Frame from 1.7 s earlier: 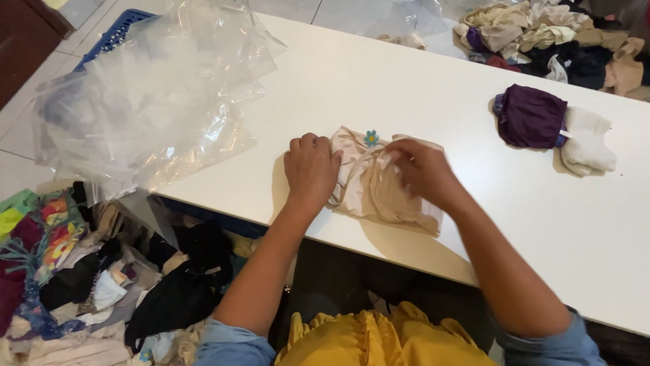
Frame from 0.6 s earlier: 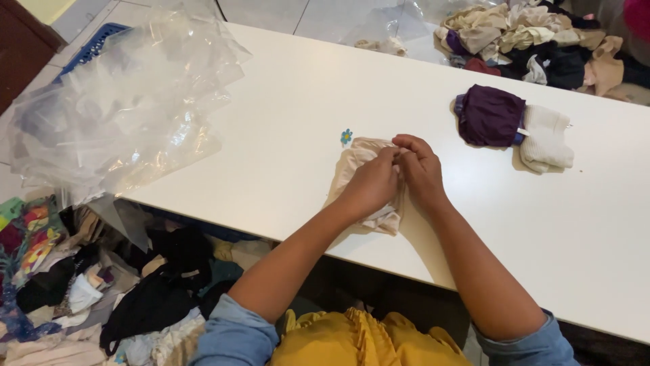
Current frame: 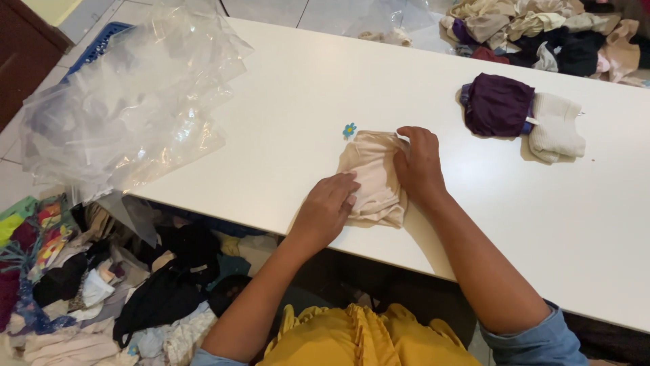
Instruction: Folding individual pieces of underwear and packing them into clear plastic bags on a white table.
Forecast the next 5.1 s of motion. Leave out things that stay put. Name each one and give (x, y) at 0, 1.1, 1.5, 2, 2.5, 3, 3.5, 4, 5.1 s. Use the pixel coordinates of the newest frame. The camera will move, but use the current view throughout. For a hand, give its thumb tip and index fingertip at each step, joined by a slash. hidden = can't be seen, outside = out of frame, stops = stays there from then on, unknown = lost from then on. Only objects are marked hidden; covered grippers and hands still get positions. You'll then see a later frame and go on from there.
beige underwear with blue flower tag: (374, 180) (349, 199) (340, 210) (337, 202) (337, 199) (338, 192) (509, 191) (617, 138) hidden
left hand: (353, 197)/(357, 184) (334, 211)/(339, 210) (313, 213)/(319, 205) (316, 186)/(314, 172) (338, 208)/(338, 183) (322, 204)/(325, 173) (312, 199)/(325, 178) (319, 197)/(329, 180) (297, 184)/(304, 171)
right hand: (402, 152)/(400, 134) (384, 240)/(384, 222) (384, 214)/(378, 210) (376, 185)/(384, 178) (347, 207)/(339, 194) (345, 205)/(340, 191) (530, 186)/(510, 177) (612, 140)/(621, 140) (395, 171)/(387, 154)

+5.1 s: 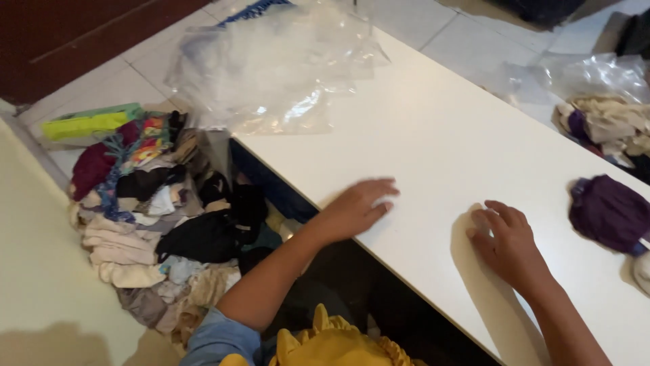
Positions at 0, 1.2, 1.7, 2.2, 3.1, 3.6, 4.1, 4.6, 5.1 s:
beige underwear with blue flower tag: hidden hidden outside outside outside outside outside outside (520, 271)
clear plastic bag: hidden (329, 114) (421, 159) (435, 158) (445, 153) (432, 160) stops
left hand: (388, 201)/(396, 191) (349, 154)/(350, 143) (454, 237)/(452, 225) (455, 219)/(447, 218) (445, 207)/(444, 200) (455, 215)/(452, 208) (448, 214)/(449, 210) (448, 215)/(450, 210) (448, 220)/(447, 212)
right hand: (479, 232)/(478, 212) (451, 208)/(453, 198) (471, 211)/(467, 212) (481, 215)/(477, 216) (442, 218)/(448, 213) (424, 234)/(464, 195) outside outside (495, 271)/(511, 237)

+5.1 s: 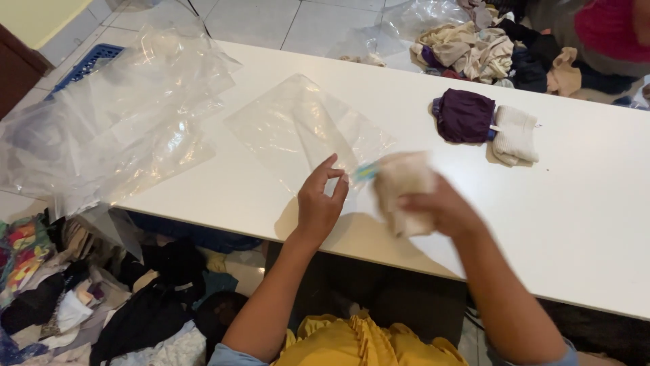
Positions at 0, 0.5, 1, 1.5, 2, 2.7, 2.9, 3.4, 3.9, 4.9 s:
beige underwear with blue flower tag: (404, 193) (368, 187) (355, 163) (342, 162) (336, 161) (345, 147) (340, 134) (337, 122) (331, 109) (331, 109)
clear plastic bag: (307, 134) (308, 132) (300, 139) (314, 142) (329, 141) (341, 143) (339, 142) (341, 142) (346, 144) (346, 144)
left hand: (344, 181)/(341, 175) (354, 184)/(349, 179) (354, 189)/(353, 184) (351, 189)/(351, 186) (348, 186)/(348, 185) (364, 199)/(364, 195) (367, 200)/(365, 196) (366, 202)/(365, 199) (364, 197)/(363, 193) (365, 200)/(360, 189)
right hand: (395, 203)/(397, 170) (356, 186)/(363, 178) (340, 177)/(352, 162) (347, 181)/(360, 155) (345, 184)/(351, 159) (345, 178)/(336, 151) (336, 159)/(336, 133) (330, 175)/(325, 152) (371, 150)/(354, 134) (494, 151)/(508, 132)

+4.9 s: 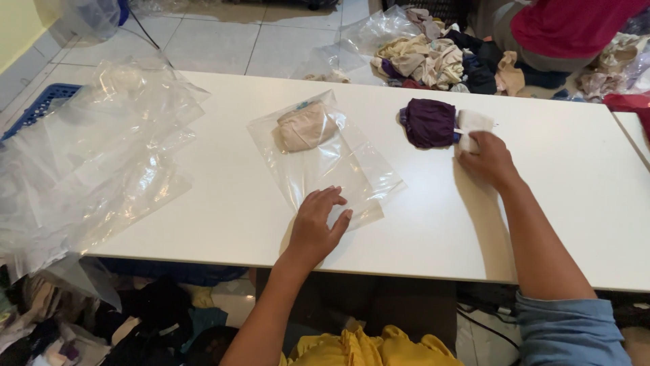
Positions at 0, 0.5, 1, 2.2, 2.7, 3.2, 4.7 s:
folded white underwear: (475, 133) (445, 211) (417, 218) (350, 194) (345, 175) (328, 162) (314, 142)
clear plastic bag: (325, 161) (323, 163) (320, 162) (312, 156) (314, 159) (313, 162) (317, 157)
left hand: (350, 212)/(344, 203) (347, 220)/(344, 205) (346, 216)/(345, 205) (341, 207)/(345, 189) stops
right hand: (462, 151)/(471, 132) (437, 229)/(445, 229) (413, 221)/(435, 208) (345, 211)/(351, 186) (335, 211)/(332, 198) (330, 191)/(319, 170) (322, 194)/(314, 166)

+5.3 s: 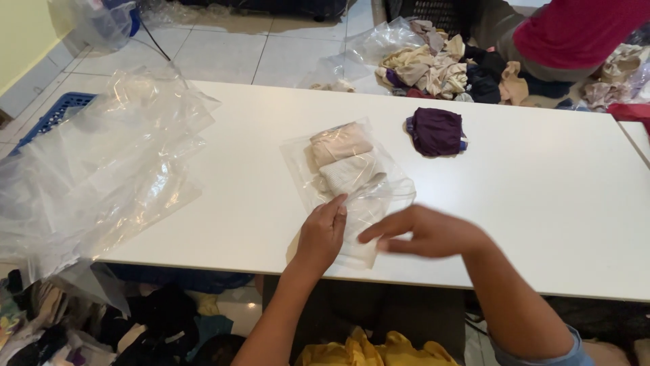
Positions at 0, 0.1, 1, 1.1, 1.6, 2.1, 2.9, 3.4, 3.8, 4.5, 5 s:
beige underwear with blue flower tag: (340, 143) (340, 143) (339, 141) (339, 141) (339, 141) (339, 141) (340, 137) (340, 126) stops
folded white underwear: (351, 173) (351, 173) (351, 171) (351, 171) (351, 171) (351, 171) (357, 167) (349, 152) stops
folded dark purple underwear: (438, 132) (438, 132) (439, 128) (439, 127) (450, 130) (467, 150) (386, 219) (373, 185) (373, 183) (371, 178) (371, 178)
clear plastic bag: (349, 187) (350, 186) (350, 184) (351, 183) (353, 184) (352, 183) (361, 173) (364, 168) (364, 166) (356, 163) (355, 163)
left hand: (342, 209)/(345, 196) (344, 209)/(346, 197) (354, 216)/(350, 203) (354, 216)/(350, 203) (355, 215)/(351, 203) (352, 211)/(354, 196) (369, 203)/(376, 192) (392, 217)/(399, 196) (385, 219)/(388, 193) (380, 218)/(385, 197) (376, 221)/(383, 198)
right hand: (377, 244)/(359, 234) (393, 194)/(383, 191) (413, 120)/(437, 120) (415, 123)/(436, 119) (448, 144)/(453, 128) (467, 161)/(469, 149) (375, 224)/(368, 219) (364, 207)/(358, 191) (367, 200)/(365, 182) (372, 224)/(367, 198) (373, 229)/(368, 199)

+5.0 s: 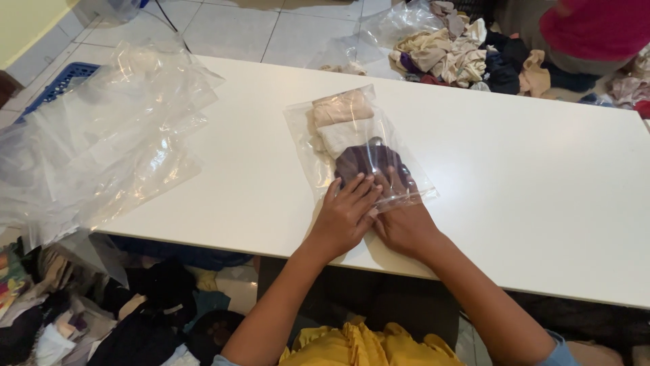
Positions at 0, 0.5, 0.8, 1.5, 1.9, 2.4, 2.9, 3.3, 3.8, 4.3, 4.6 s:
folded dark purple underwear: (370, 168) (379, 177) stops
clear plastic bag: (357, 150) (360, 151) (358, 154) (355, 161) stops
left hand: (375, 211)/(384, 188) (376, 217)/(387, 195) (371, 216)/(387, 199) (374, 230)/(376, 203) (373, 211)/(374, 208) (375, 207)/(368, 209) (381, 210)/(377, 207) (392, 212)/(386, 203) (391, 205)/(386, 201) (395, 204)/(389, 201) (399, 201)/(393, 203)
right hand: (372, 219)/(369, 188) (392, 232)/(388, 206) (431, 200)/(441, 179) (416, 206)/(410, 196) (409, 203)/(408, 200) (411, 201)/(410, 202) (413, 198)/(411, 200) stops

